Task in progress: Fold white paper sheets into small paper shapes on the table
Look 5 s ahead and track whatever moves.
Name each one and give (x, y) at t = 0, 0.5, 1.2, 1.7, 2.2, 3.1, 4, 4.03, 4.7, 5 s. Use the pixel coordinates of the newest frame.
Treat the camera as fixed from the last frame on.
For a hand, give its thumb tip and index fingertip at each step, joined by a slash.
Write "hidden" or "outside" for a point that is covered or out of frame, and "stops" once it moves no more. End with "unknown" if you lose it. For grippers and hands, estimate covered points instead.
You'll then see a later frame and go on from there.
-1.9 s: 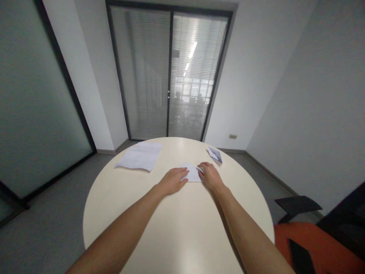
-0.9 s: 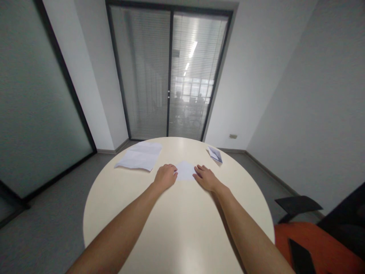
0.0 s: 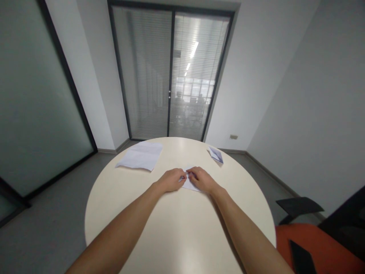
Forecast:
white origami paper: (187, 180) (188, 180) (184, 173) (184, 172) (185, 173) (181, 169) stops
left hand: (184, 179)/(186, 180) (185, 182)/(190, 177) (181, 175)/(179, 168) (184, 179)/(183, 171) (184, 179)/(184, 171) (189, 183)/(191, 178) stops
right hand: (190, 176)/(185, 173) (193, 176)/(188, 169) (192, 176)/(186, 176) (194, 176)/(189, 175) (198, 174)/(195, 172) (197, 174)/(195, 170) (195, 175)/(193, 169) (195, 175)/(193, 169) (196, 176)/(189, 171) (194, 174)/(191, 172)

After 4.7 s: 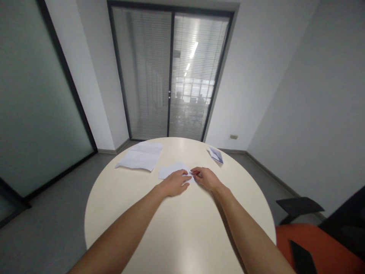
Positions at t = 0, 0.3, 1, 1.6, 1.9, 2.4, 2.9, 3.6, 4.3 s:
left hand: (189, 184)/(193, 180) (186, 181)/(193, 179) (186, 181)/(193, 179) (178, 172)/(179, 171) (171, 170)/(170, 165) (168, 171)/(172, 164) (168, 171)/(170, 170) (171, 169)/(174, 170) (180, 175)/(177, 175)
right hand: (196, 177)/(190, 172) (195, 175)/(192, 173) (196, 176)/(193, 177) (198, 175)/(196, 177) (201, 175)/(199, 176) (200, 178)/(198, 180) (199, 179)/(196, 179) (195, 181)/(196, 178) (193, 180)/(194, 174)

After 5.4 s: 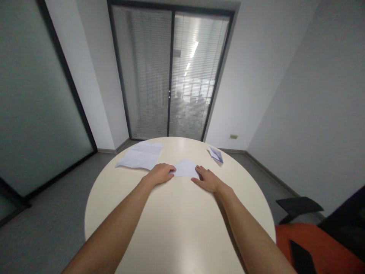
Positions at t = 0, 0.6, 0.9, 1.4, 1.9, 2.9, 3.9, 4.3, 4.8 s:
left hand: (173, 175)/(176, 171) (175, 175)/(176, 171) (173, 171)/(175, 171) (172, 168)/(174, 170) (172, 170)/(174, 168) (169, 169)/(174, 167) (179, 175)/(181, 173) (177, 173)/(181, 173) (182, 176)/(185, 172)
right hand: (192, 179)/(194, 168) (199, 175)/(195, 169) (202, 174)/(198, 169) (202, 173)/(200, 167) (203, 172)/(200, 166) (205, 173)/(200, 168) (191, 177)/(190, 168) (192, 177)/(190, 170) (182, 182)/(184, 169)

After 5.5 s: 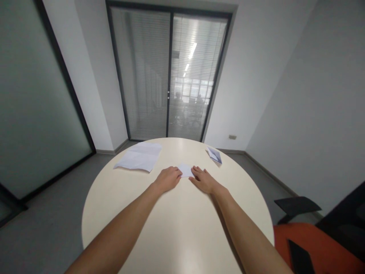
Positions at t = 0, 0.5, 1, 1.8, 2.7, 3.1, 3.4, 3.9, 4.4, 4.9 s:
white origami paper: (185, 170) (185, 170) (185, 170) (188, 162) (186, 164) (188, 167) (187, 169) stops
left hand: (180, 176)/(182, 176) (180, 175)/(182, 176) (181, 175)/(183, 176) (185, 169)/(172, 149) (190, 171)/(176, 154) (185, 169)/(177, 155) (181, 166)/(181, 159) (177, 166)/(179, 162) (179, 166)/(180, 163) (180, 168)/(179, 165)
right hand: (190, 178)/(190, 171) (189, 177)/(186, 174) (189, 175)/(185, 174) (196, 166)/(191, 163) (192, 166)/(191, 165) (195, 163)/(195, 163) (196, 164)/(194, 163) (197, 165)/(194, 163) (192, 166)/(190, 165) (187, 174)/(187, 165)

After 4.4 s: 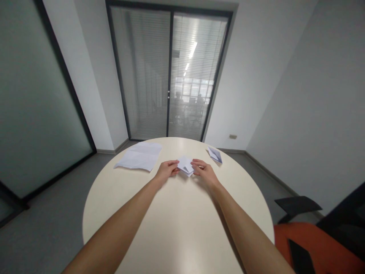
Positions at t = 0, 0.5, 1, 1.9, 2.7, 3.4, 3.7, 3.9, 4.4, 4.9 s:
white origami paper: (185, 166) (185, 167) (184, 168) (184, 175) (186, 177) (187, 181) (187, 181) (187, 180) (184, 175) (183, 175)
left hand: (179, 165)/(180, 162) (180, 167)/(179, 164) (180, 168)/(182, 167) (185, 180)/(185, 170) (184, 183)/(185, 171) (183, 186)/(185, 180) (183, 186)/(188, 179) (184, 185)/(188, 176) (180, 179)/(182, 170) (179, 178)/(180, 169)
right hand: (192, 165)/(190, 164) (187, 173)/(187, 164) (188, 173)/(183, 170) (188, 178)/(184, 172) (187, 183)/(184, 172) (191, 178)/(184, 170) (190, 178)/(184, 171) (190, 177)/(184, 171) (191, 175)/(185, 171) (189, 179)/(184, 174)

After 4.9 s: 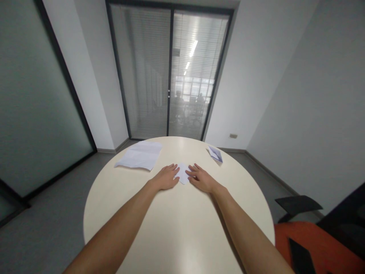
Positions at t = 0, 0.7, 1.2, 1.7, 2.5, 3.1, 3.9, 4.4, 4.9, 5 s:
left hand: (179, 178)/(181, 169) (180, 178)/(183, 170) (180, 181)/(183, 174) (181, 176)/(183, 175) (181, 173)/(184, 174) (179, 171)/(181, 172) (176, 173)/(182, 168) (177, 174)/(183, 173) stops
right hand: (189, 178)/(184, 173) (185, 185)/(183, 179) (186, 182)/(183, 180) (186, 181)/(183, 178) (188, 173)/(185, 175) (192, 172)/(190, 173) (192, 174)/(188, 166) (191, 174)/(186, 172) (189, 177)/(183, 174) (189, 177)/(184, 174)

